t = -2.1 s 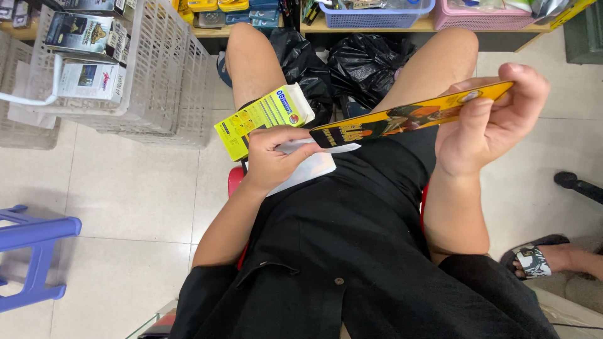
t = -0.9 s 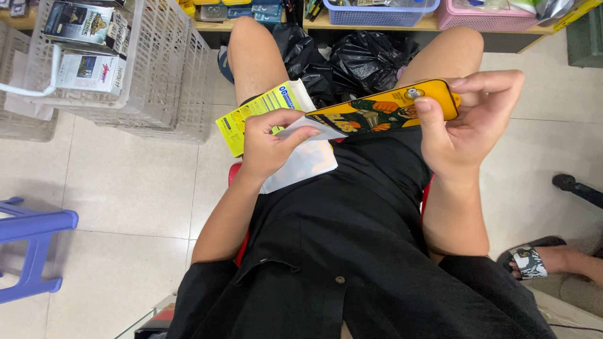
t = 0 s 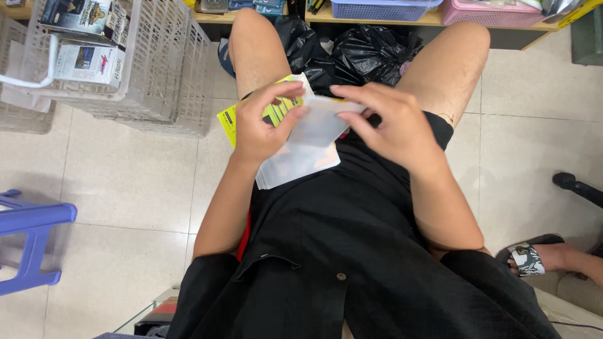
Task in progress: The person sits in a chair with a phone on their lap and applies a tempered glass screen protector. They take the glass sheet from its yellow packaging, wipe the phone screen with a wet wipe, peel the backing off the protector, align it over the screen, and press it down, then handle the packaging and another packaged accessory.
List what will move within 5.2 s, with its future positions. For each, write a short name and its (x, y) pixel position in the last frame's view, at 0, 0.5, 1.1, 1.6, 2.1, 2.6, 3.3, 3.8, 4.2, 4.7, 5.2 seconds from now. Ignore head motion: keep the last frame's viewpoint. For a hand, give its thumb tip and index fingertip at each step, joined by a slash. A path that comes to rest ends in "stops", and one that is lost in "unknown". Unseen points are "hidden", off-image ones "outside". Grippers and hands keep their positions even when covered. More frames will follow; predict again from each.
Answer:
yellow cardboard box: (267, 111) (279, 107) (282, 101) (287, 101) (281, 108) (269, 112) (264, 114) stops
tiger-print glass screen protector: (322, 119) (358, 71) (351, 95) hidden hidden hidden hidden hidden hidden hidden hidden
translucent white sleeve: (318, 122) (358, 71) (351, 95) hidden hidden hidden hidden hidden hidden hidden hidden
tiger-print glass screen protector: hidden hidden hidden hidden (307, 148) (321, 133) (332, 160) (362, 146) (393, 192) (344, 169) (291, 106)
translucent white sleeve: (298, 164) (298, 164) (298, 164) (298, 164) (305, 150) (321, 134) (317, 171) (322, 163) (305, 142) (297, 168) (264, 179)
left hand: (304, 109)/(296, 83) (295, 124)/(291, 72) (309, 118)/(288, 66) (306, 120)/(289, 61) (310, 124)/(294, 76) (305, 106)/(303, 82) (335, 186)/(359, 144) (333, 183)/(359, 145) (334, 153)/(357, 127) (317, 189)/(368, 158) (261, 99)/(313, 82)
right hand: (339, 116)/(334, 87) (395, 75)/(412, 68) (380, 105)/(403, 94) (329, 127)/(335, 106) (328, 139)/(325, 125) (345, 117)/(339, 98) (358, 146)/(359, 140) (394, 133)/(401, 130) (447, 172)/(450, 153) (376, 120)/(376, 116) (302, 189)/(288, 152)

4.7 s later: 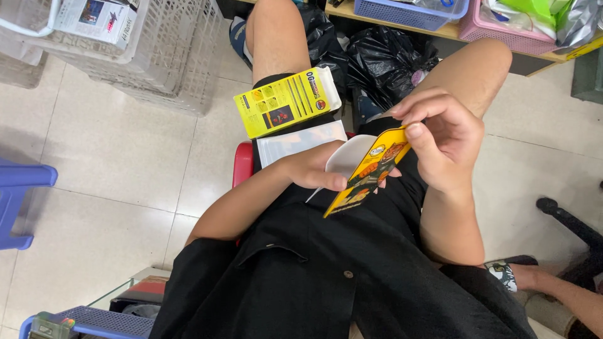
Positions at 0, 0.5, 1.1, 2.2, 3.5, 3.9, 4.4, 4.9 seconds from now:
tiger-print glass screen protector: (369, 169) (322, 99) (327, 96) (355, 121) (490, 117) (469, 115) (424, 110) (349, 141)
translucent white sleeve: (345, 160) (304, 168) (296, 84) (335, 99) (358, 152) (357, 157) (368, 145) (353, 141)
left hand: (341, 185)/(390, 162) (290, 88)/(345, 79) (292, 94)/(333, 89) (325, 110)/(365, 120) (349, 135)/(348, 126) (351, 141)/(351, 124) (354, 138)/(354, 127) (351, 135)/(352, 121)
right hand: (411, 125)/(410, 122) (322, 184)/(314, 145) (317, 200)/(296, 158) (379, 152)/(344, 100) (538, 125)/outside (517, 117)/(553, 93) (450, 115)/(497, 97) (373, 158)/(384, 134)

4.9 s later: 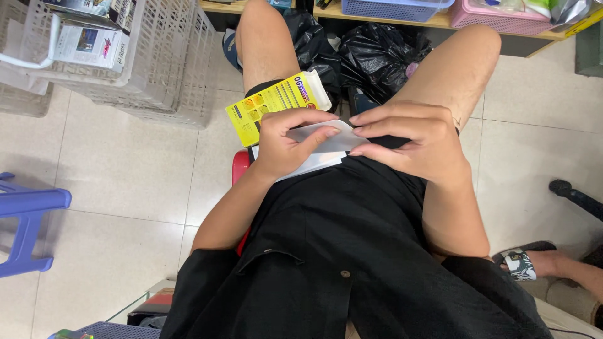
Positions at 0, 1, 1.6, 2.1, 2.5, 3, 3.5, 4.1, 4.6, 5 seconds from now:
yellow cardboard box: (277, 101) (295, 101) (294, 105) (298, 96) (287, 101) (281, 104) (279, 111) stops
tiger-print glass screen protector: (330, 137) (387, 92) (367, 114) hidden hidden hidden hidden hidden hidden hidden
translucent white sleeve: (327, 137) (387, 92) (367, 114) hidden hidden hidden hidden hidden hidden hidden
tiger-print glass screen protector: hidden hidden hidden hidden (310, 151) (348, 139) (346, 172) (351, 161) (389, 137) (390, 183)
translucent white sleeve: (313, 163) (313, 163) (313, 163) (313, 163) (310, 152) (350, 142) (361, 201) (412, 230) (389, 172) (384, 172)
left hand: (333, 130)/(332, 116) (314, 116)/(304, 61) (323, 122)/(306, 81) (323, 118)/(308, 54) (308, 127)/(296, 65) (308, 107)/(298, 71) (352, 190)/(377, 155) (350, 183)/(371, 150) (342, 159)/(362, 132) (344, 151)/(370, 134)
right hand: (355, 151)/(362, 127) (427, 100)/(455, 99) (397, 114)/(414, 105) (336, 127)/(341, 95) (331, 142)/(330, 122) (379, 120)/(373, 112) (363, 174)/(365, 160) (381, 154)/(384, 147) (426, 130)/(432, 128) (434, 137)/(431, 137)

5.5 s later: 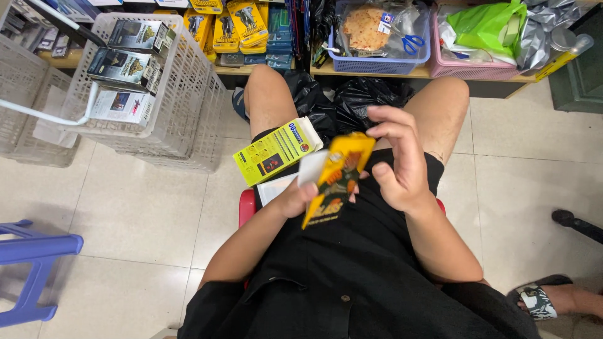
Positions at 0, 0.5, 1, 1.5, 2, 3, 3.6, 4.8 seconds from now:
tiger-print glass screen protector: (336, 181) (296, 148) (310, 154) (324, 167) (342, 182) (415, 144) (390, 137) (360, 121)
translucent white sleeve: (311, 168) (259, 125) (277, 128) (298, 138) (320, 161) (326, 166) (329, 173) (359, 120)
left hand: (312, 186)/(354, 161) (265, 139)/(310, 119) (282, 147)/(317, 136) (299, 154)/(333, 150) (319, 174)/(357, 180) (319, 166)/(320, 158) (326, 169)/(325, 162) (302, 160)/(297, 115)
right hand: (377, 156)/(370, 138) (297, 237)/(277, 213) (309, 227)/(286, 190) (351, 184)/(315, 149) (406, 134)/(375, 86) (456, 141)/(483, 133) (418, 128)/(449, 115) (379, 126)/(393, 116)

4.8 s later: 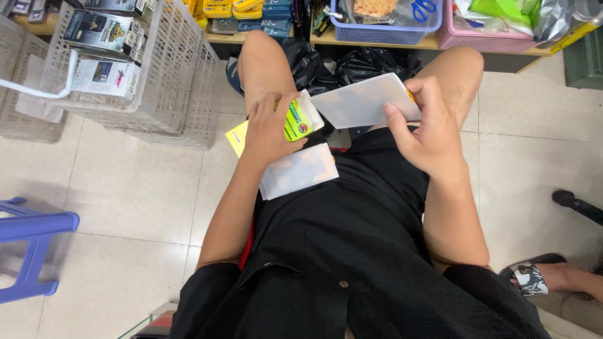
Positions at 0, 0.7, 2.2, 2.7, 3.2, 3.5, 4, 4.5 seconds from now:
tiger-print glass screen protector: (366, 102) (347, 117) hidden hidden hidden hidden hidden hidden
translucent white sleeve: (366, 102) (347, 117) hidden hidden hidden hidden hidden hidden
tiger-print glass screen protector: hidden hidden (336, 143) (329, 165) (337, 174) (388, 139) (391, 158) (352, 174)
translucent white sleeve: (300, 170) (300, 170) (331, 145) (323, 169) (334, 176) (326, 171) (318, 138) (327, 172)
left hand: (303, 143)/(298, 93) (307, 135)/(290, 94) (314, 134)/(305, 99) (330, 180)/(351, 132) (342, 191)/(363, 157) (336, 179)/(357, 146) (320, 127)/(338, 113) (328, 184)/(366, 161)
right hand: (386, 107)/(402, 96) (371, 121)/(391, 109) (351, 126)/(347, 106) (345, 152)/(358, 133) (370, 146)/(372, 144) (447, 118)/(449, 113) (458, 144)/(453, 129) (377, 121)/(377, 125)

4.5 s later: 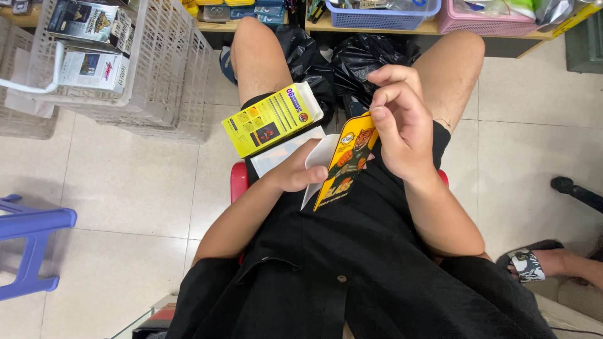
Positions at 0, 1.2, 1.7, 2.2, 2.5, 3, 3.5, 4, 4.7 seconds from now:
tiger-print glass screen protector: (347, 162) (295, 115) (309, 125) (334, 145) (337, 147) (359, 141) (432, 117) (411, 110) (328, 139)
translucent white sleeve: (319, 162) (262, 100) (276, 105) (309, 123) (314, 123) (314, 151) (314, 152) (320, 148) (324, 142)
left hand: (322, 172)/(362, 148) (259, 108)/(311, 88) (276, 117)/(313, 106) (307, 131)/(352, 142) (312, 133)/(355, 146) (330, 152)/(342, 136) (326, 145)/(313, 120) (326, 145)/(319, 118) (324, 143)/(320, 129)
right hand: (373, 105)/(373, 109) (303, 213)/(275, 176) (319, 198)/(288, 152) (372, 161)/(329, 107) (395, 136)/(347, 84) (367, 136)/(374, 115) (474, 115)/(519, 88) (445, 107)/(479, 88) (339, 151)/(340, 114)

